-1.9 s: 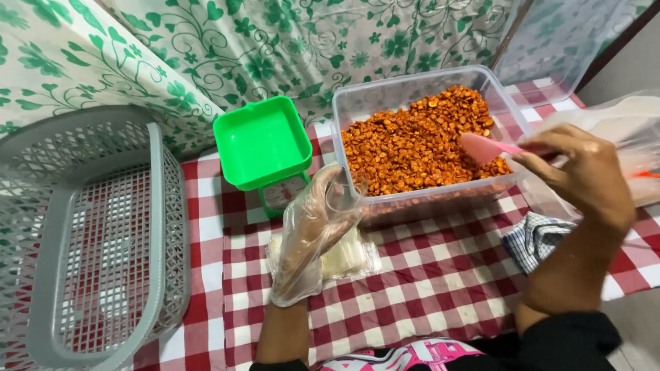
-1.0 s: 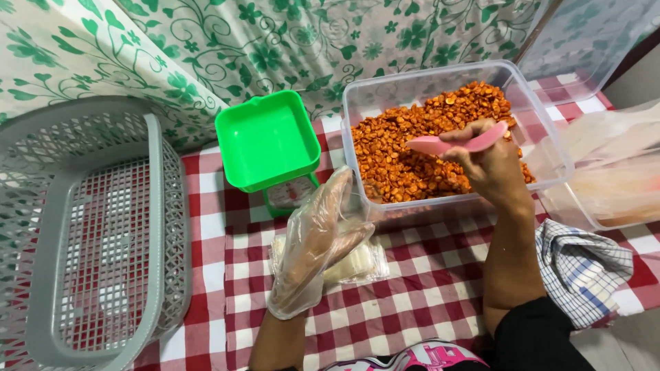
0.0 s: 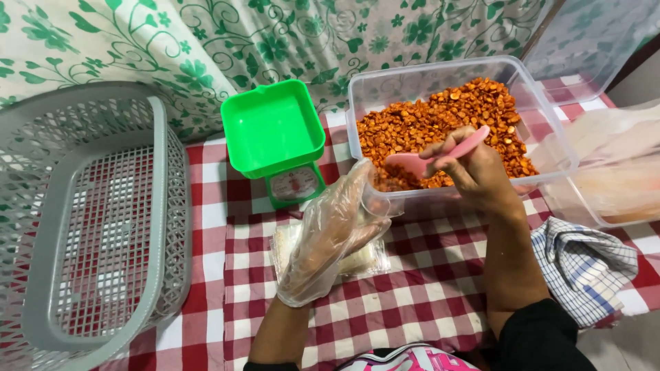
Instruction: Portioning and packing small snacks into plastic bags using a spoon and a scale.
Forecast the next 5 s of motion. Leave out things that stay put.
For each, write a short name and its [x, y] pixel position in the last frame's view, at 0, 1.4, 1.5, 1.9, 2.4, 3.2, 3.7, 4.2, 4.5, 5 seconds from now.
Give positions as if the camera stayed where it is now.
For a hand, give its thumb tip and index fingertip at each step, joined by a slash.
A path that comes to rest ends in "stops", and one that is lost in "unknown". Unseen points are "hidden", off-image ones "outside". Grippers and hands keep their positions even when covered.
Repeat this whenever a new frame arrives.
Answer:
pink plastic spoon: [433, 161] [406, 169] [413, 168] [418, 164] [424, 160] [435, 145] [457, 132] [442, 152] [437, 171] [469, 154]
small clear plastic bag: [373, 204] [361, 197] [361, 196] [360, 197] [361, 197] [358, 196] [360, 197] [363, 195] stops
left hand: [394, 230]/[374, 163] [379, 210]/[356, 155] [377, 215]/[355, 157] [380, 208]/[355, 157] [378, 215]/[356, 155] [376, 209]/[354, 155] [372, 206]/[346, 159] [378, 206]/[349, 156] stops
right hand: [434, 163]/[443, 152] [401, 172]/[406, 162] [418, 167]/[416, 163] [433, 153]/[426, 154] [443, 140]/[425, 150] [476, 120]/[449, 134] [510, 110]/[475, 119] [487, 146]/[466, 144] [460, 178]/[452, 174] [494, 154]/[525, 152]

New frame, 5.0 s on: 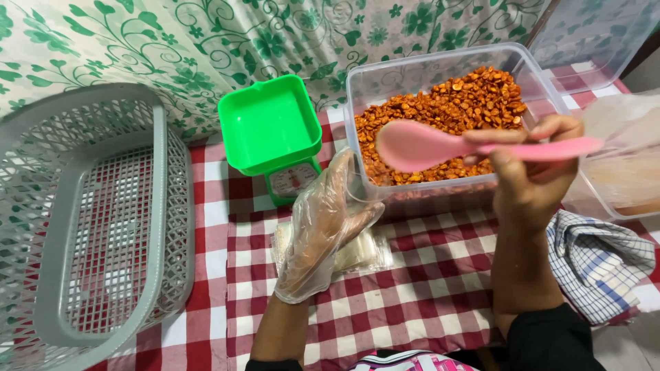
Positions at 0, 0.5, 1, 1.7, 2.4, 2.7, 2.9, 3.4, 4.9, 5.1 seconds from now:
pink plastic spoon: [469, 145] [444, 138] [448, 142] [505, 71] [493, 81] [455, 95] [453, 107] [495, 64] [489, 77] [477, 93]
small clear plastic bag: [362, 190] [363, 188] [363, 192] [367, 190] [372, 190] stops
left hand: [379, 199]/[347, 150] [380, 199]/[348, 149] [374, 197]/[350, 148] [379, 190]/[353, 150] [382, 183]/[358, 152] [391, 187]/[361, 150] [389, 184]/[359, 149] [392, 187]/[358, 149] [389, 191]/[360, 151] [396, 191]/[362, 152]
right hand: [496, 144]/[528, 142] [447, 139]/[453, 137] [474, 150]/[488, 142] [529, 67]/[536, 93] [520, 78]/[524, 96] [465, 94]/[481, 107] [475, 110]/[482, 120] [520, 66]/[522, 78] [503, 91]/[514, 104] [492, 103]/[504, 120]

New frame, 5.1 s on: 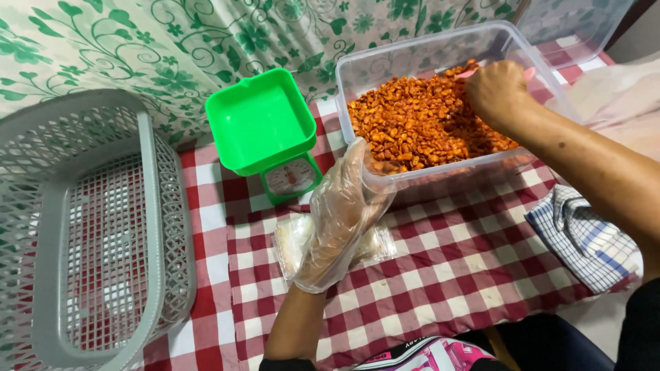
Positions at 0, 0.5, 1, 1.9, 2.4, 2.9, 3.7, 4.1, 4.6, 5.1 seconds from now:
pink plastic spoon: [468, 74] [472, 55] [476, 68] [459, 114] [460, 62] [424, 80] [440, 95] [463, 82] [471, 119] [498, 73]
right hand: [483, 83]/[496, 99] [493, 58]/[505, 74] [492, 80]/[502, 89] [487, 118]/[492, 136] [484, 62]/[490, 82] [452, 82]/[452, 96] [472, 101]/[468, 107] [485, 88]/[489, 93] [498, 122]/[504, 144] [523, 62]/[527, 80]

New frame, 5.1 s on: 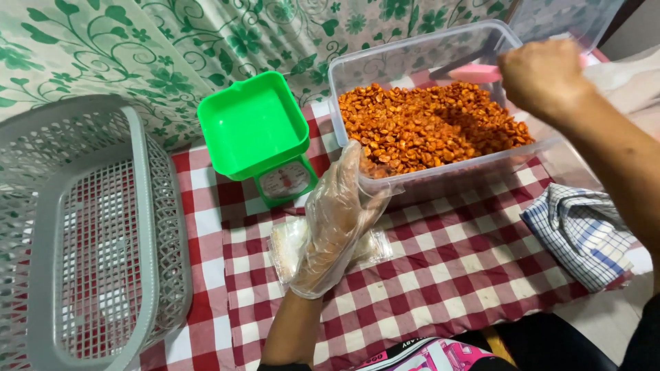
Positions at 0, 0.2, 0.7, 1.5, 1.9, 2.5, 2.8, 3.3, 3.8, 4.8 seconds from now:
pink plastic spoon: [493, 73] [486, 96] [514, 121] [447, 109] [423, 114] [461, 88] [462, 91] [490, 91] [491, 106] [455, 111]
small clear plastic bag: [373, 181] [374, 183] [375, 181] [377, 181] [375, 182] [373, 184] [372, 185] [358, 186] [354, 182] [351, 182]
left hand: [389, 182]/[355, 144] [390, 183]/[357, 147] [390, 183]/[357, 147] [394, 184]/[358, 146] [391, 188]/[357, 143] [387, 183]/[352, 145] [387, 185]/[354, 145] [380, 187]/[344, 146] [375, 187]/[332, 140] [370, 184]/[328, 141]
right hand: [518, 62]/[522, 80] [474, 105]/[517, 114] [546, 123]/[552, 141] [448, 111]/[493, 122] [457, 123]/[462, 133] [473, 128]/[463, 122] [494, 124]/[457, 117] [511, 87]/[497, 85] [509, 95]/[494, 98] [456, 96]/[453, 107]

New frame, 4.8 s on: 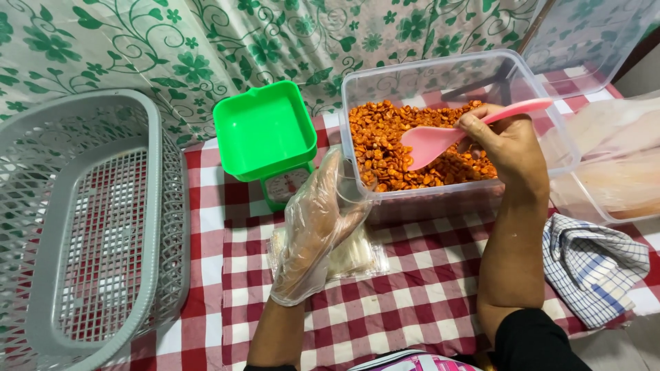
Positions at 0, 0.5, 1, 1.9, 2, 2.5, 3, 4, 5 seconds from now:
pink plastic spoon: [461, 132] [457, 128] [458, 127] [459, 125] [453, 131] [438, 159] [451, 164] [463, 122] [463, 121]
right hand: [463, 118]/[459, 128] [462, 115]/[474, 118] [467, 114]/[473, 117] [476, 111]/[486, 115] [469, 121]/[476, 121] [446, 161]/[458, 152] [461, 181]/[469, 166] [470, 111]/[479, 110] [474, 109]/[482, 108]

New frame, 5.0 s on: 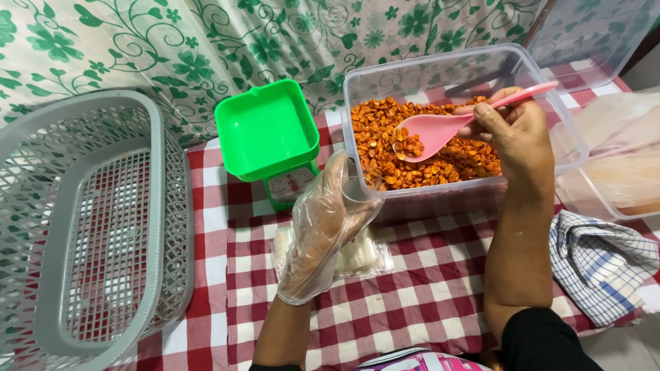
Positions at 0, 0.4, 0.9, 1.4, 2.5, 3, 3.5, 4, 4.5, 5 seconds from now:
pink plastic spoon: [466, 118] [476, 112] [452, 131] [448, 143] [443, 165] [497, 122] [513, 127] [485, 125] [467, 125] [468, 119]
right hand: [478, 107]/[486, 105] [494, 95]/[497, 103] [470, 118]/[475, 119] [459, 136]/[477, 132] [444, 171]/[456, 165] [501, 106]/[518, 106] [516, 110]/[527, 111] [490, 111]/[496, 112] [475, 114]/[489, 109] [477, 108]/[492, 100]

